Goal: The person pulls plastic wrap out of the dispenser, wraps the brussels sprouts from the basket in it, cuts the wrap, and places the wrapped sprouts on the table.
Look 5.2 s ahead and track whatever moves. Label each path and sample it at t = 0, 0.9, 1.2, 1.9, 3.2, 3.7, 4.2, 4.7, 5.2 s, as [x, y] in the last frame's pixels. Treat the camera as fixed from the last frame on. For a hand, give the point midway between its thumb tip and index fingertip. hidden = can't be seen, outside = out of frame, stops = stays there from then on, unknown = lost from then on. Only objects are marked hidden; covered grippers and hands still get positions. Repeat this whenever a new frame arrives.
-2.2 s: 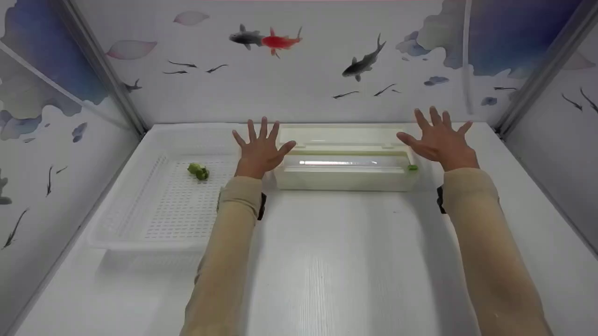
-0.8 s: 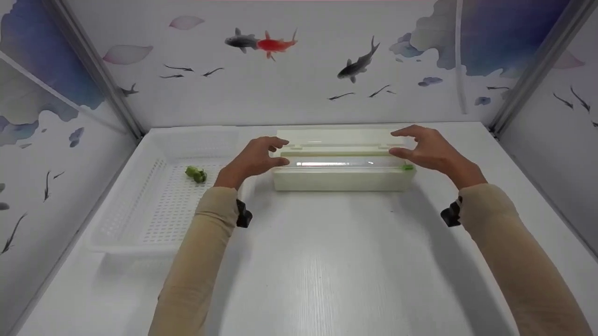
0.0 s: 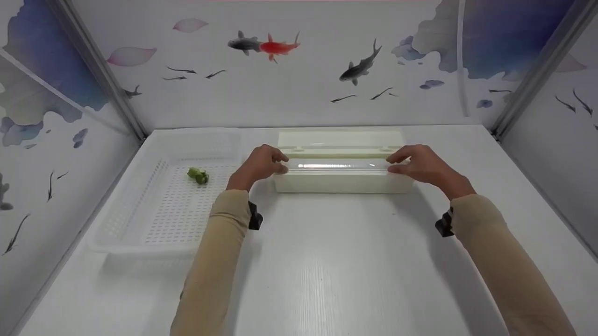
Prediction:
clear plastic wrap sheet: [338, 167] [337, 167] [338, 164] [339, 159] [344, 145] [344, 143] [344, 137] [345, 133] [347, 128]
left hand: [292, 166] [289, 163] [288, 157] [287, 146] [286, 126] [287, 117] [286, 110] [285, 103] [284, 93]
right hand: [392, 168] [393, 168] [395, 160] [396, 147] [404, 125] [407, 122] [408, 112] [411, 102] [416, 93]

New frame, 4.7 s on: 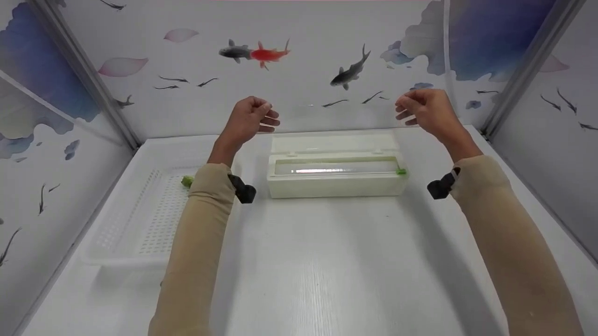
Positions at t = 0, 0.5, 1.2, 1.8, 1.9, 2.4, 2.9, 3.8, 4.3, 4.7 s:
clear plastic wrap sheet: [336, 137] [338, 132] [338, 127] [338, 130] [338, 131] [339, 138] [342, 149] [342, 187] [342, 205] [338, 208]
left hand: [276, 109] [275, 100] [273, 91] [272, 97] [271, 99] [270, 113] [271, 134] [278, 200] [283, 228] [284, 241]
right hand: [400, 106] [404, 96] [409, 87] [415, 90] [417, 91] [422, 105] [429, 127] [421, 194] [413, 223] [408, 236]

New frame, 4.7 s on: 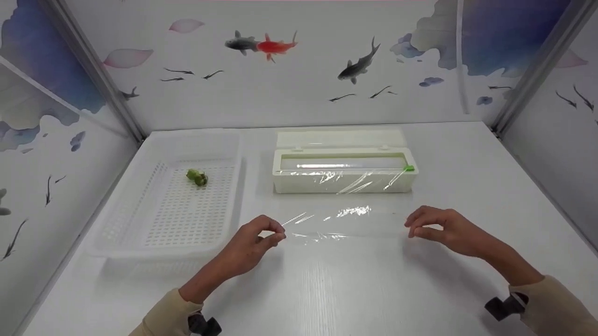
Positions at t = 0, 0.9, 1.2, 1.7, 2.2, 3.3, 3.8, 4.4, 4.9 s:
left hand: [289, 237] [288, 257] [288, 252] [288, 260] [291, 244] [291, 256] [285, 265] stops
right hand: [415, 234] [414, 243] [412, 248] [411, 247] [419, 248] [413, 250] [413, 255] [398, 254] [392, 254]

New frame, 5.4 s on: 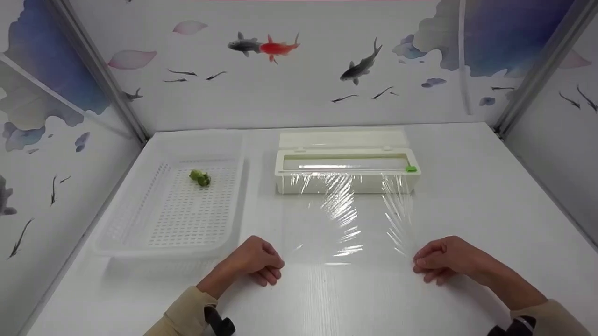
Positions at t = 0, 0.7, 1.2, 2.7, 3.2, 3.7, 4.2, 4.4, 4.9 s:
left hand: [287, 265] [287, 261] [277, 212] [209, 127] [192, 146] [198, 159] [205, 165] [206, 168] [209, 173]

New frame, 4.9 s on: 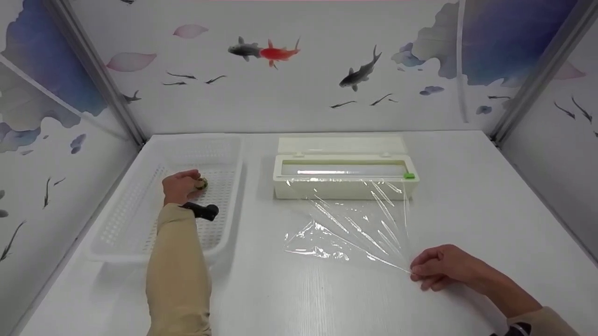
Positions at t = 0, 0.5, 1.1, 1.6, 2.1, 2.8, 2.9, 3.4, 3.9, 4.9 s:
dark green brussels sprout: [201, 184] [202, 183] [204, 183] [206, 173] [198, 145] [214, 122] [224, 121] [285, 147] [329, 183] [356, 235]
left hand: [207, 177] [208, 178] [209, 177] [210, 167] [202, 142] [219, 120] [228, 120] [288, 145] [333, 183] [360, 233]

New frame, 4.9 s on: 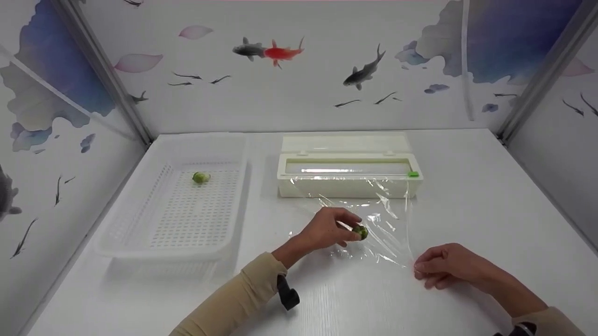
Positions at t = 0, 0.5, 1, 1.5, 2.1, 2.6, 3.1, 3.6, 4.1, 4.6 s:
left hand: [364, 231] [362, 239] [351, 237] [311, 248] [298, 253] [299, 250] [299, 242] [300, 238] [303, 232] [337, 244]
right hand: [419, 268] [420, 268] [420, 267] [427, 261] [419, 265] [418, 260] [418, 251] [416, 248] [419, 244] [394, 244]

